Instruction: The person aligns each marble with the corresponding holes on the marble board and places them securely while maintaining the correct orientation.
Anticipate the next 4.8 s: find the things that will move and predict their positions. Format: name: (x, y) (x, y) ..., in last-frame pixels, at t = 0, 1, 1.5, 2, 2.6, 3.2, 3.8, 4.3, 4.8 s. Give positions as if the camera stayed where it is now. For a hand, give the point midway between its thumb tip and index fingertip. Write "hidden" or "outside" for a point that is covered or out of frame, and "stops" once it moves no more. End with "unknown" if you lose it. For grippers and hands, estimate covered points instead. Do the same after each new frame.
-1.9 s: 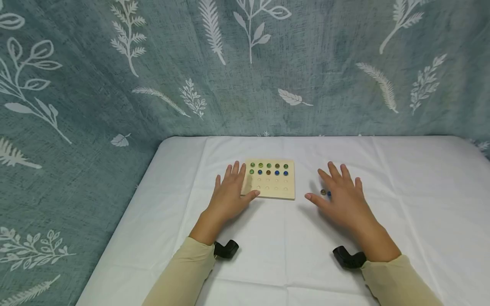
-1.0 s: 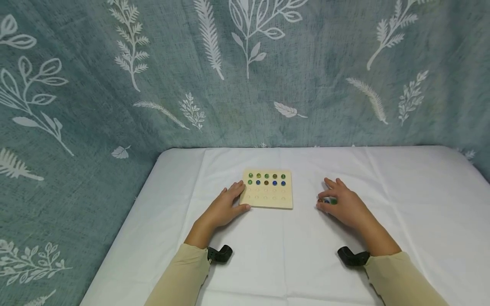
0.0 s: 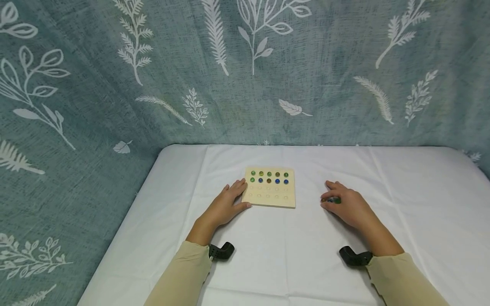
brown glass marble: (313, 196) (293, 186) (262, 185) (253, 185) stops

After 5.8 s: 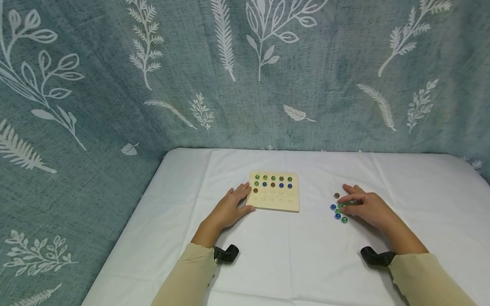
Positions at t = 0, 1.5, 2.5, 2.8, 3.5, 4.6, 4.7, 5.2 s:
green glass marble: (341, 206) (328, 188) (260, 195) (257, 197) stops
right hand: (339, 203) (328, 186) (264, 192) (260, 196) (259, 197) (267, 195) (271, 192) (311, 180)

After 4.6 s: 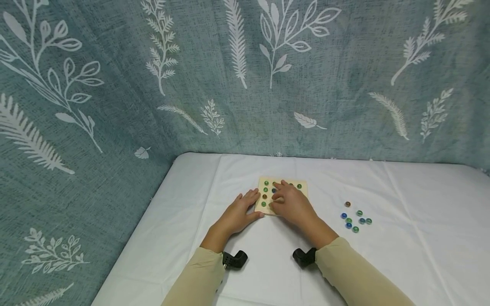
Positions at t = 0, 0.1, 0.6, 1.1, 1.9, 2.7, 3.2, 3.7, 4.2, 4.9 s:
brown glass marble: (348, 204) (348, 204) (348, 204) (348, 204) (348, 204) (348, 205) (347, 204) (343, 202) (327, 194) (292, 195)
right hand: (276, 201) (281, 198) (321, 187) (346, 189) (346, 200) (345, 204) (345, 203) (341, 199) (326, 193) (295, 195)

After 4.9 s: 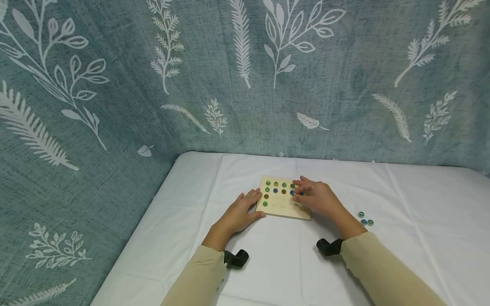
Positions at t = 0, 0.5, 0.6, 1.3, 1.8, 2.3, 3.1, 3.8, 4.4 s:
brown glass marble: (294, 196) (282, 195) (281, 196) (275, 197) stops
right hand: (297, 195) (285, 195) (284, 196) (278, 198) (278, 198) (280, 198) (326, 193) (343, 209) (346, 213)

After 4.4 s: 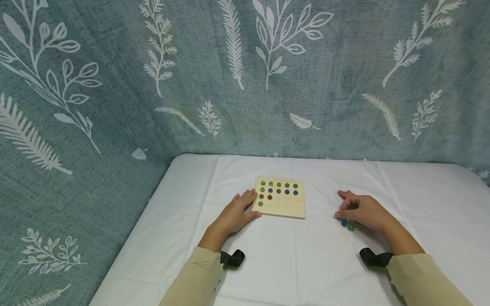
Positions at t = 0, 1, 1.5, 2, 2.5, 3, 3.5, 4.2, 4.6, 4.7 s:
blue glass marble: hidden hidden hidden (336, 215) (322, 207) (309, 199) (278, 202) (269, 203) stops
right hand: (339, 210) (339, 214) (339, 214) (340, 212) (334, 205) (310, 200) (282, 202) (272, 204) stops

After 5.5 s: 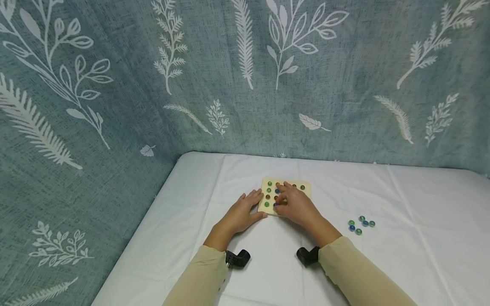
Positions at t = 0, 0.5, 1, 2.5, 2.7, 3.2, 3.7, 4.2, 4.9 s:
right hand: (279, 205) (279, 206) (283, 205) (354, 208) (355, 209) (361, 214) stops

